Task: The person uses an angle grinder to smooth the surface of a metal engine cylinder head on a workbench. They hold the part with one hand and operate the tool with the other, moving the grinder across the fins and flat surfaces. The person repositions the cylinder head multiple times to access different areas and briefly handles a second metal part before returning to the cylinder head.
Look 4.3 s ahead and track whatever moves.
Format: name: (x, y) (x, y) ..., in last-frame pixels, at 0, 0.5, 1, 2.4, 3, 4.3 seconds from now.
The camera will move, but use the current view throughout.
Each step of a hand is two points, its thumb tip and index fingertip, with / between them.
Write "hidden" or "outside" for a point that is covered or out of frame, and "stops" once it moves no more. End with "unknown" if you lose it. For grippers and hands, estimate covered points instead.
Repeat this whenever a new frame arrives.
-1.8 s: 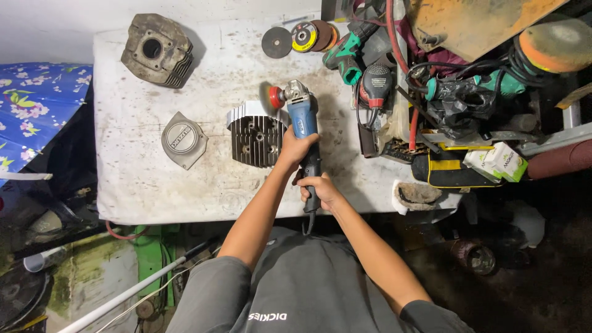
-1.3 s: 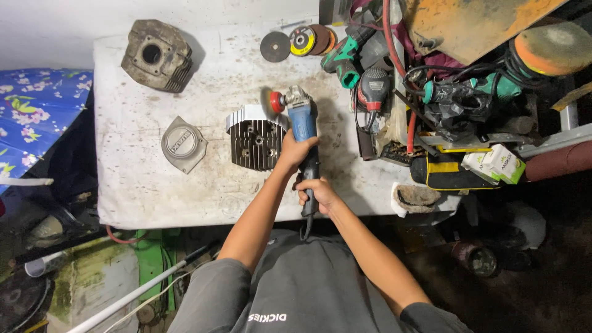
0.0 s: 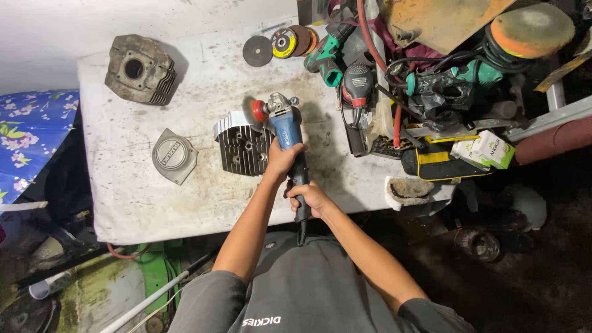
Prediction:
blue angle grinder with red pad: (287, 131) (288, 132) (286, 129) (241, 143) (242, 145) (241, 148)
left hand: (307, 148)/(295, 141) (307, 148)/(294, 142) (307, 147)/(295, 139) (237, 130)/(259, 134) (252, 135)/(250, 137) (252, 136)/(252, 139)
right hand: (286, 194)/(291, 194) (288, 194)/(291, 194) (287, 194)/(292, 196) (242, 199)/(259, 194) (235, 196)/(248, 193) (230, 201)/(239, 199)

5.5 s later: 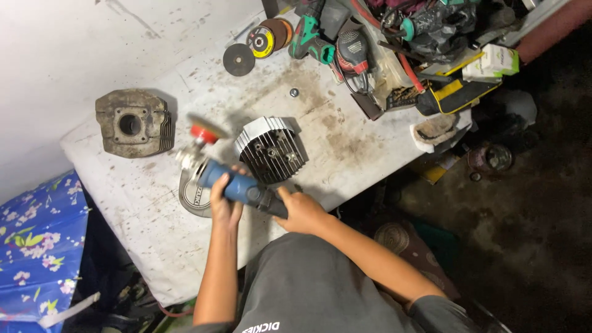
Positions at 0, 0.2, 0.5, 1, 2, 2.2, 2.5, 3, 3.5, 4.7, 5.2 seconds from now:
blue angle grinder with red pad: (231, 184) (222, 208) (255, 202) (299, 179) (329, 125) (327, 127) (326, 137) (274, 156) (272, 156) (274, 162) (231, 168)
left hand: (228, 174)/(235, 165) (219, 205)/(220, 195) (266, 195)/(262, 210) (315, 170)/(297, 163) (351, 113)/(329, 123) (350, 116)/(329, 126) (335, 121)/(324, 123) (278, 151)/(276, 145) (280, 150)/(281, 148) (281, 154)/(284, 153) (233, 163)/(242, 153)
right hand: (276, 220)/(279, 194) (278, 229)/(274, 207) (309, 216)/(305, 199) (340, 192)/(340, 187) (361, 165)/(377, 173) (363, 168)/(376, 176) (360, 173)/(372, 169) (298, 203)/(307, 195) (290, 207)/(297, 204) (288, 214)/(299, 208) (267, 213)/(277, 187)

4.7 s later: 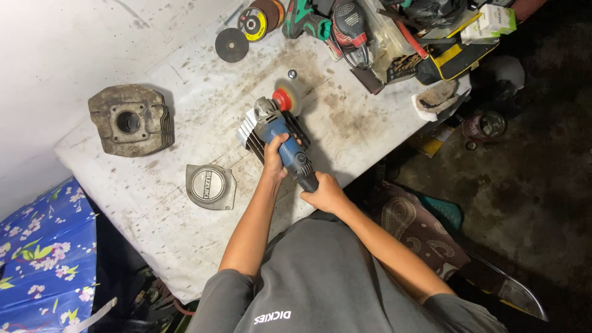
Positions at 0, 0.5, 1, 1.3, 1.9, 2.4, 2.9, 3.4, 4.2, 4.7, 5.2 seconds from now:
blue angle grinder with red pad: (282, 144) (242, 152) (262, 155) (289, 131) (320, 107) (318, 106) (318, 109) (321, 109) (322, 109) (321, 110) (330, 79)
left hand: (289, 134)/(291, 134) (245, 147)/(251, 136) (279, 153)/(255, 147) (312, 126)/(284, 126) (347, 109)/(314, 110) (341, 108)/(311, 109) (341, 111)/(311, 112) (344, 110)/(314, 111) (345, 111)/(319, 112) (346, 112)/(320, 113) (367, 80)/(329, 79)
right hand: (302, 195)/(312, 188) (284, 195)/(290, 168) (301, 183)/(309, 180) (326, 173)/(333, 178) (353, 159)/(359, 170) (350, 158)/(350, 163) (353, 160)/(351, 163) (355, 159)/(354, 162) (356, 159)/(357, 164) (355, 161)/(353, 163) (361, 139)/(353, 140)

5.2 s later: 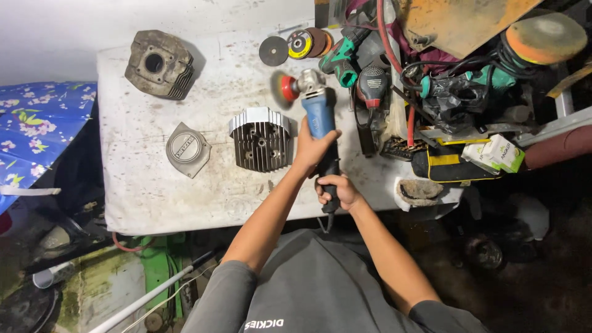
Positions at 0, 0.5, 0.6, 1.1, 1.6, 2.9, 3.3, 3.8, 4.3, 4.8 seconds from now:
blue angle grinder with red pad: (318, 116) (339, 134) (345, 138) (349, 156) (338, 157) (332, 160) (339, 168) (325, 152) (328, 155) (199, 167)
finned metal cylinder head: (260, 141) (260, 141) (260, 141) (261, 140) (254, 145) (247, 125) (222, 108) (227, 117) stops
left hand: (342, 133)/(317, 115) (336, 152)/(322, 135) (304, 154)/(288, 135) (280, 163)/(241, 138) (252, 176)/(231, 134) (253, 149)/(238, 125) (210, 104)/(211, 103) (230, 121)/(228, 121) (226, 143)/(221, 140) (213, 170)/(223, 158)
right hand: (319, 181)/(313, 179) (335, 190)/(336, 193) (342, 188)/(340, 187) (338, 208)/(337, 199) (326, 206)/(325, 198) (329, 212)/(328, 208) (332, 219)/(332, 210) (321, 207)/(322, 196) (324, 214)/(326, 202) (230, 207)/(234, 194)

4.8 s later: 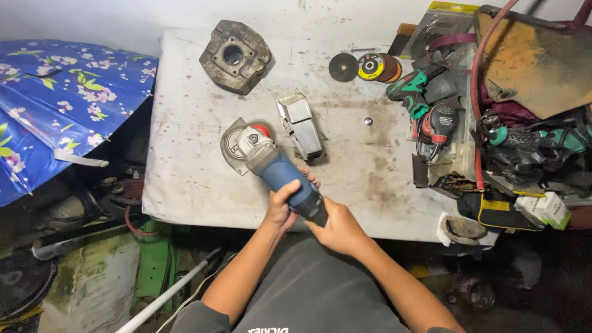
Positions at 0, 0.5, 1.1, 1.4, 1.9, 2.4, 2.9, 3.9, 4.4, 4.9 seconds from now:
blue angle grinder with red pad: (282, 177) (308, 174) (334, 172) (332, 169) (337, 173) (330, 172) (331, 169) (328, 175) (328, 172) (334, 173)
left hand: (299, 183)/(305, 171) (320, 168)/(317, 161) (342, 161)/(339, 160) (343, 158)/(342, 158) (349, 160)/(345, 161) (343, 162)/(343, 162) (345, 158)/(344, 160) (342, 163)/(336, 163) (343, 162)/(337, 162) (353, 176)/(337, 172)
right hand: (308, 222)/(313, 209) (338, 217)/(340, 205) (366, 209)/(364, 200) (365, 205)/(364, 199) (366, 207)/(368, 205) (363, 215)/(364, 207) (360, 214)/(363, 208) (355, 217)/(359, 211) (355, 214)/(359, 209) (348, 224)/(358, 235)

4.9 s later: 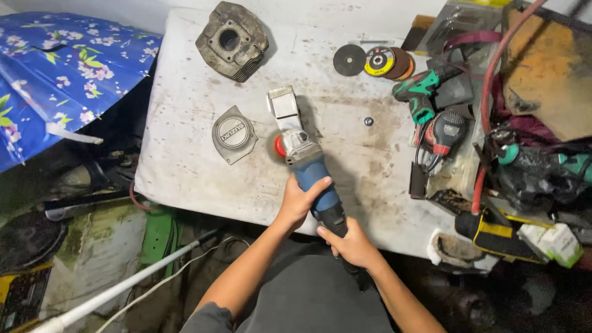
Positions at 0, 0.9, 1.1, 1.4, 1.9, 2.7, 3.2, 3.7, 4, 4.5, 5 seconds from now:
blue angle grinder with red pad: (312, 175) (301, 172) (302, 173) (296, 173) (292, 174) (296, 184) (301, 197) (284, 179) (285, 178) (298, 191) (305, 196)
left hand: (329, 181)/(317, 173) (316, 181)/(310, 172) (317, 183)/(310, 174) (312, 182)/(303, 174) (307, 182)/(299, 174) (309, 194)/(301, 183) (312, 209)/(304, 194) (303, 189)/(296, 179) (304, 186)/(299, 175) (316, 194)/(312, 182) (331, 197)/(316, 189)
right hand: (319, 229)/(328, 241) (279, 220)/(279, 237) (278, 221)/(277, 238) (276, 221)/(276, 239) (272, 222)/(272, 237) (275, 231)/(275, 248) (278, 242)/(278, 257) (273, 229)/(277, 241) (282, 227)/(288, 229) (311, 230)/(317, 229) (320, 236)/(325, 232)

